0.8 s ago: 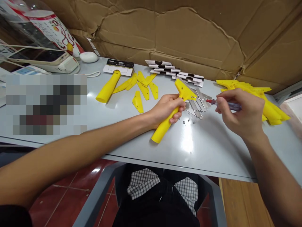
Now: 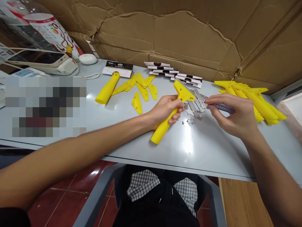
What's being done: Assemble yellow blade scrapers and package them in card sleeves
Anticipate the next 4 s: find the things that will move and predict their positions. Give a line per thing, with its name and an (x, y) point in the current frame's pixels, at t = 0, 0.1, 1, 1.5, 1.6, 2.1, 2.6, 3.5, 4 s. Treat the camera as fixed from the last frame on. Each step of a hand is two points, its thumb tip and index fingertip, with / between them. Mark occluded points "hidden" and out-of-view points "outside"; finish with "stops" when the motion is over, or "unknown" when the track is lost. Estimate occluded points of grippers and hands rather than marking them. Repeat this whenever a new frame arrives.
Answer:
right hand: (211, 108)/(205, 106) (211, 108)/(206, 106) (209, 107)/(216, 107) (215, 102)/(217, 101) (214, 105)/(216, 102) (217, 100)/(218, 101) (212, 102)/(216, 103) (216, 101)/(217, 101) (211, 102)/(218, 106)

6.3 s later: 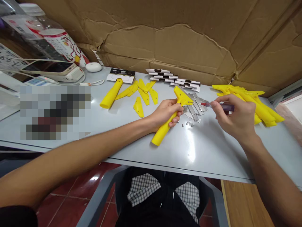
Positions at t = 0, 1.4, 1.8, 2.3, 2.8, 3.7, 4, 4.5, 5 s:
right hand: (212, 102)/(216, 106) (208, 110)/(210, 106) (207, 113)/(204, 107) (208, 109)/(210, 106) (206, 106)/(210, 105) (212, 101)/(216, 109) (215, 100)/(220, 114) (209, 106)/(213, 103) (208, 104)/(209, 106)

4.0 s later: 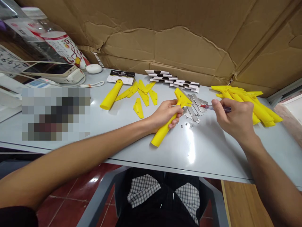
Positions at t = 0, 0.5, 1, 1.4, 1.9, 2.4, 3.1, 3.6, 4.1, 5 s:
yellow blade scraper: (172, 119) (172, 118) (171, 118) (171, 118) (171, 118) (171, 118) (172, 118) (171, 118) (171, 117) (171, 110)
purple screwdriver with red collar: (214, 108) (214, 107) (213, 107) (213, 106) (212, 107) (212, 107) (208, 113) (213, 109) hidden hidden
left hand: (184, 112)/(180, 110) (184, 110)/(179, 110) (184, 110)/(179, 110) (183, 110)/(179, 110) (184, 110)/(179, 110) (183, 111)/(179, 110) (185, 111)/(180, 107) (184, 109)/(180, 108) (183, 106)/(179, 107) (180, 104)/(184, 95)
right hand: (213, 101)/(219, 114) (208, 107)/(211, 104) (207, 105)/(208, 106) (208, 107)/(208, 107) (207, 110)/(206, 108) (205, 109)/(206, 106) (203, 114)/(199, 109) (211, 111)/(207, 107) unknown

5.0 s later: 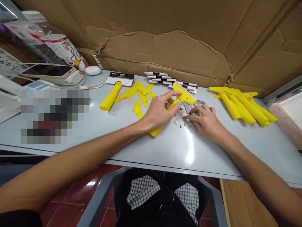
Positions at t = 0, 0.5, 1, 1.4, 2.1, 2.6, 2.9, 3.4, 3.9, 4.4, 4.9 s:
yellow blade scraper: (170, 110) (171, 112) (175, 117) (175, 117) (176, 119) stops
left hand: (178, 104)/(182, 96) (179, 108)/(183, 103) (181, 116)/(188, 110) (181, 116)/(188, 111) (182, 118)/(190, 113) stops
right hand: (193, 119)/(184, 119) (192, 118)/(190, 120) (200, 109)/(198, 110) (198, 111)/(196, 112) (198, 112)/(196, 114) (197, 112)/(195, 113) (197, 113)/(195, 113) (195, 112)/(195, 113) (195, 113)/(195, 115) stops

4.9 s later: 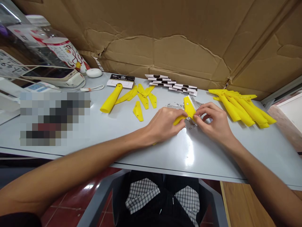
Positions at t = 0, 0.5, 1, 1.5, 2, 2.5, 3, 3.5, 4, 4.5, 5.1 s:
yellow blade scraper: (177, 121) (176, 120) (176, 120) (176, 120) (176, 119) (175, 114) (174, 111) (174, 113) (171, 107) (171, 116) (171, 114)
left hand: (182, 120)/(189, 117) (181, 119)/(188, 116) (181, 119)/(188, 116) (181, 119)/(187, 116) (181, 118)/(187, 115) (180, 114)/(188, 104) (180, 111)/(189, 105) (179, 113)/(189, 107) (180, 106)/(187, 94) (181, 102)/(182, 95) (180, 103)/(182, 94)
right hand: (196, 117)/(195, 118) (200, 118)/(193, 115) (200, 118)/(193, 117) (201, 117)/(193, 117) (201, 117)/(193, 116) (202, 116)/(195, 109) (201, 114)/(196, 107) (198, 115)/(194, 106) (198, 118)/(195, 112) (194, 127)/(190, 130) (194, 127)/(189, 129)

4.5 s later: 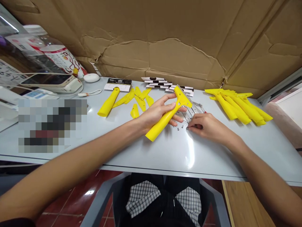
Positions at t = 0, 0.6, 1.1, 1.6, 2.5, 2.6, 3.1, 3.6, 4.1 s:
yellow blade scraper: (168, 117) (168, 116) (168, 118) (169, 119) (174, 134) stops
small metal screw: (187, 128) (186, 127) (189, 124) (188, 120) (191, 117) (191, 117) (191, 117) (191, 117) (192, 114)
left hand: (177, 103)/(178, 96) (175, 104)/(178, 95) (177, 105)/(178, 98) (179, 108)/(180, 101) (190, 123)/(189, 116) (190, 123)/(189, 117) (190, 123)/(189, 117) (190, 122)/(189, 116) (189, 121)/(188, 115)
right hand: (191, 127)/(187, 130) (191, 127)/(187, 130) (194, 126)/(192, 128) (194, 121)/(188, 122) (193, 117)/(192, 118) (193, 117)/(192, 117) (192, 118)/(192, 118) (192, 116)/(193, 117) (195, 115)/(191, 116)

